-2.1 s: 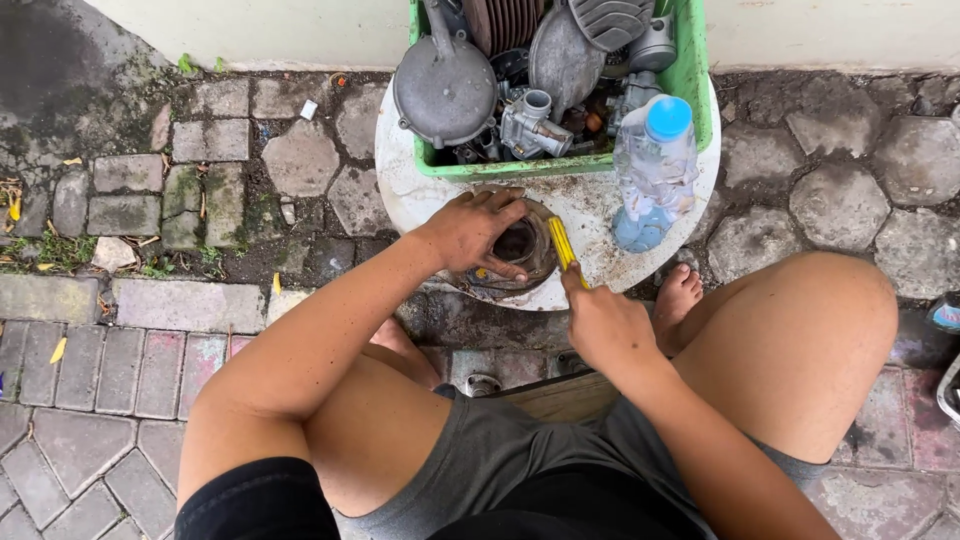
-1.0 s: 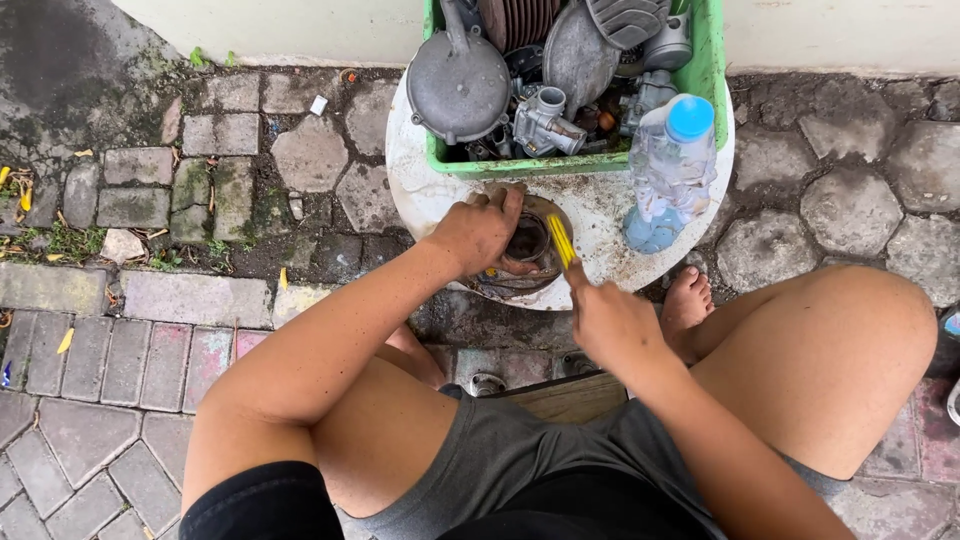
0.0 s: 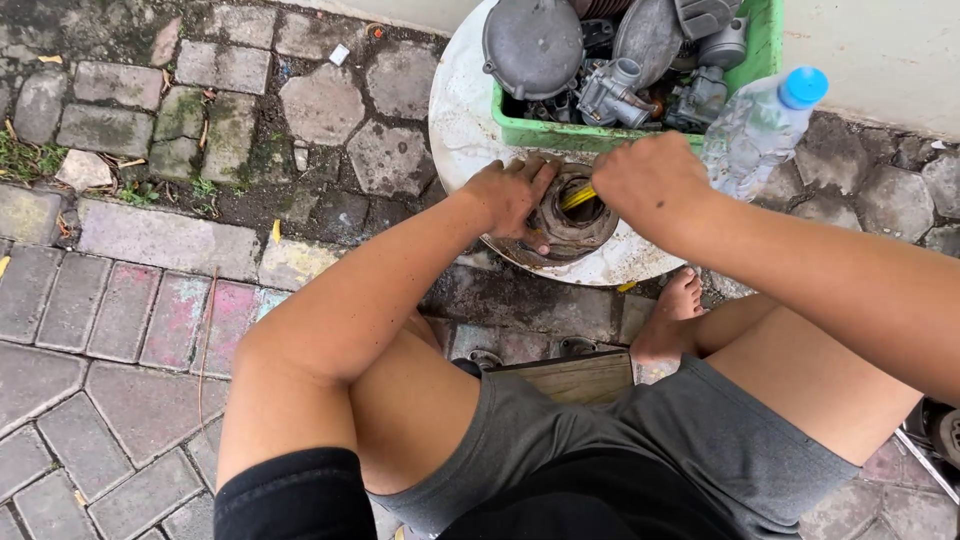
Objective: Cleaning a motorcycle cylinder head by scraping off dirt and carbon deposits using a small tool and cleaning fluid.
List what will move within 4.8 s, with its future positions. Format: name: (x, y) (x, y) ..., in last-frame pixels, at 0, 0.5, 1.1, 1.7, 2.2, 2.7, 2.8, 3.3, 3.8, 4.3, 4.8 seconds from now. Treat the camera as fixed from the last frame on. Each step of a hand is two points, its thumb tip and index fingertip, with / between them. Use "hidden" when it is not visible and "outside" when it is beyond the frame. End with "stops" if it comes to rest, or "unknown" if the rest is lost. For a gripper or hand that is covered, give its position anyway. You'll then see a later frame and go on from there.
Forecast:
dirty finned motorcycle cylinder: (567, 214) (562, 209) (552, 203) (550, 192) (554, 198) stops
yellow wire brush: (582, 195) (584, 162) (580, 183) (586, 188) (604, 175) (600, 170) (599, 171) (579, 193) (585, 201) (585, 187) (584, 173)
left hand: (548, 254)/(552, 164) (542, 249)/(545, 160) (540, 242)/(539, 154) (541, 229)/(533, 154) (541, 236)/(538, 155) stops
right hand: (633, 188)/(631, 192) (592, 173)/(595, 168) (568, 194)/(588, 190) (583, 203)/(602, 210) (602, 185)/(619, 172) (601, 165)/(590, 162) (602, 163)/(589, 158) (567, 203)/(564, 190) (599, 212)/(564, 195) (580, 205)/(567, 184) (565, 171)/(576, 172)

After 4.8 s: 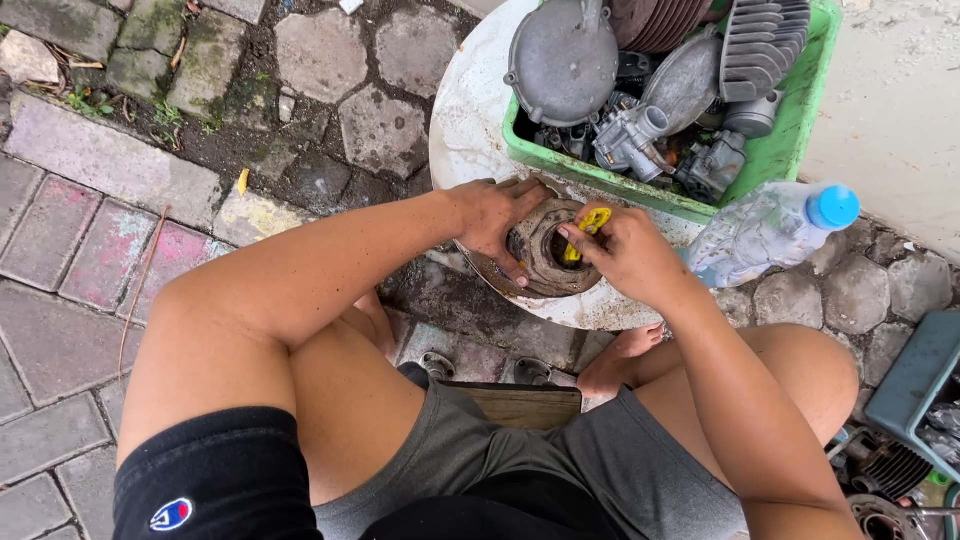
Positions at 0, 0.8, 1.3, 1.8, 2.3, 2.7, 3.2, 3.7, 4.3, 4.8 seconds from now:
dirty finned motorcycle cylinder: (546, 246) (553, 247) (553, 244) (550, 241) (550, 238) (553, 242) (554, 256) (566, 272) (563, 271) (589, 275)
yellow wire brush: (586, 233) (621, 245) (602, 258) (603, 258) (581, 265) (595, 255) (600, 248) (705, 298) (737, 355) (712, 348)
left hand: (527, 284)/(546, 192) (536, 287)/(553, 194) (534, 286)/(547, 193) (529, 286)/(542, 195) (529, 284)/(541, 193) (537, 286)/(549, 193) (540, 299)/(551, 202) (567, 309)/(596, 223) (589, 284)/(602, 247) (607, 297)/(587, 276)
right hand: (567, 228)/(578, 228) (616, 231)/(606, 238) (596, 266)/(580, 246) (589, 262)/(584, 237) (597, 283)/(570, 259) (601, 267)/(583, 244) (588, 261)/(578, 243) (691, 293)/(694, 285) (737, 335)/(732, 341) (719, 333)/(712, 337)

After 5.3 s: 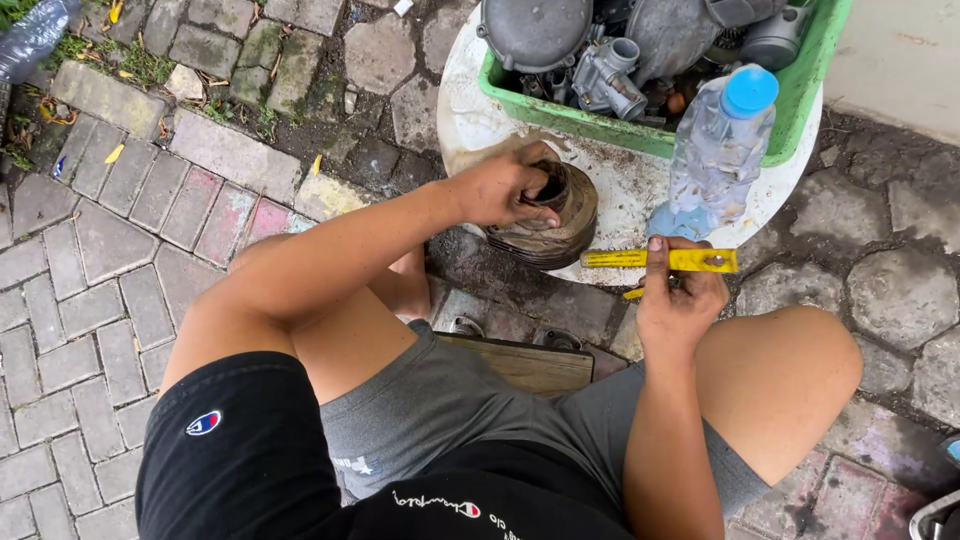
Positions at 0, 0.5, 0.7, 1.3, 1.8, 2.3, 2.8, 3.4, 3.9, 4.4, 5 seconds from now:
dirty finned motorcycle cylinder: (543, 213) (530, 188) (528, 175) (538, 177) (537, 177) (530, 183) (528, 175) (529, 167) (536, 161) (536, 165) (534, 193)
yellow wire brush: (660, 260) (642, 274) (616, 262) (579, 257) (585, 221) (540, 234) (523, 257) (516, 256) (545, 222) (542, 242) (549, 246)
left hand: (552, 223)/(522, 202) (514, 142)/(492, 160) (509, 121)/(497, 151) (548, 137)/(520, 102) (572, 181)/(583, 139) (565, 164)/(575, 152) (566, 160)/(576, 149) (566, 153)/(578, 141) (568, 177)/(578, 138) (539, 204)/(524, 117) (544, 223)/(538, 153)
right hand: (666, 245)/(659, 252) (651, 254)/(655, 262) (620, 253)/(614, 259) (558, 270)/(596, 249) (582, 221)/(595, 209) (540, 228)/(542, 218) (533, 240)/(531, 241) (525, 244)/(523, 241) (548, 224)/(547, 218) (546, 238)/(545, 231) (547, 258)/(549, 251)

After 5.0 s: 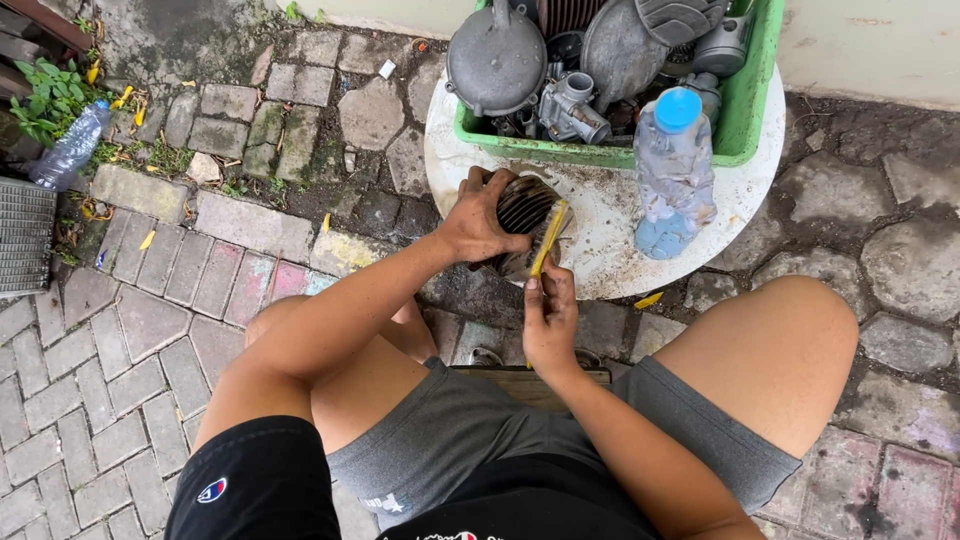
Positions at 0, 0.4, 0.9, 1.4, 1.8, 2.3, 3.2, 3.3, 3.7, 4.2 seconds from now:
dirty finned motorcycle cylinder: (519, 218) (506, 212) (501, 201) (503, 206) (511, 212) (510, 224) (475, 218) (478, 217) (490, 217) (493, 215)
yellow wire brush: (542, 266) (530, 242) (514, 211) (513, 256) (528, 278) (508, 309) (542, 282) (516, 272) (491, 276) (485, 276)
left hand: (532, 245)/(518, 180) (504, 195)/(487, 175) (513, 182)/(485, 153) (511, 201)/(493, 175) (543, 200)/(509, 162) (548, 211)/(512, 159) (510, 178)/(498, 173) (505, 178)/(500, 170) (517, 179)/(504, 172) (523, 181)/(501, 168)
right hand: (541, 277)/(542, 270) (518, 265)/(518, 257) (517, 237)/(515, 228) (508, 280)/(507, 267) (524, 277)/(529, 269) (514, 287)/(520, 278) (528, 317)/(544, 293) (503, 320)/(521, 283) (483, 321)/(498, 281) (469, 315)/(482, 279)

